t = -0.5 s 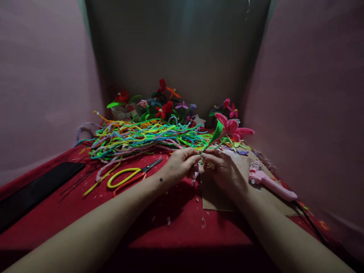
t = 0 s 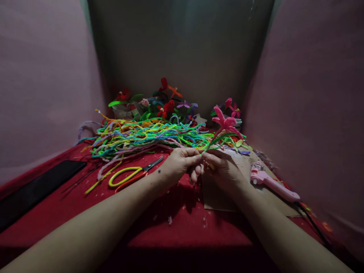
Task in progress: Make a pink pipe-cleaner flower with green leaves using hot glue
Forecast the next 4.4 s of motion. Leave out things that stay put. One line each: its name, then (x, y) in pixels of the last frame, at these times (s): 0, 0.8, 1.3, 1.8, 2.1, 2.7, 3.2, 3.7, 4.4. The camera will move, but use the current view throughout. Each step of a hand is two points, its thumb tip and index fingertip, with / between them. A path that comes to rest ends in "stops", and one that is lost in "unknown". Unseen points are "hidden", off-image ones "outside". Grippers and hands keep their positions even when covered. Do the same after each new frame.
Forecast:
pink pipe-cleaner flower with green leaf: (220, 131) (223, 137) (217, 135) (219, 130) (220, 128) (199, 137) (205, 137) (202, 136) (195, 134)
left hand: (206, 157)/(203, 166) (203, 158)/(204, 166) (198, 159)/(200, 164) (201, 155)/(201, 161) (205, 152)/(201, 161) (203, 154)/(197, 159) (204, 158)/(200, 168) (202, 155)/(199, 160) (203, 151)/(200, 158)
right hand: (205, 155)/(205, 160) (206, 156)/(204, 161) (201, 157)/(199, 159) (203, 156)/(198, 156) (206, 153)/(205, 154) (194, 164)/(190, 165) (191, 172)/(186, 171) (190, 172)/(184, 169) (191, 170)/(186, 171)

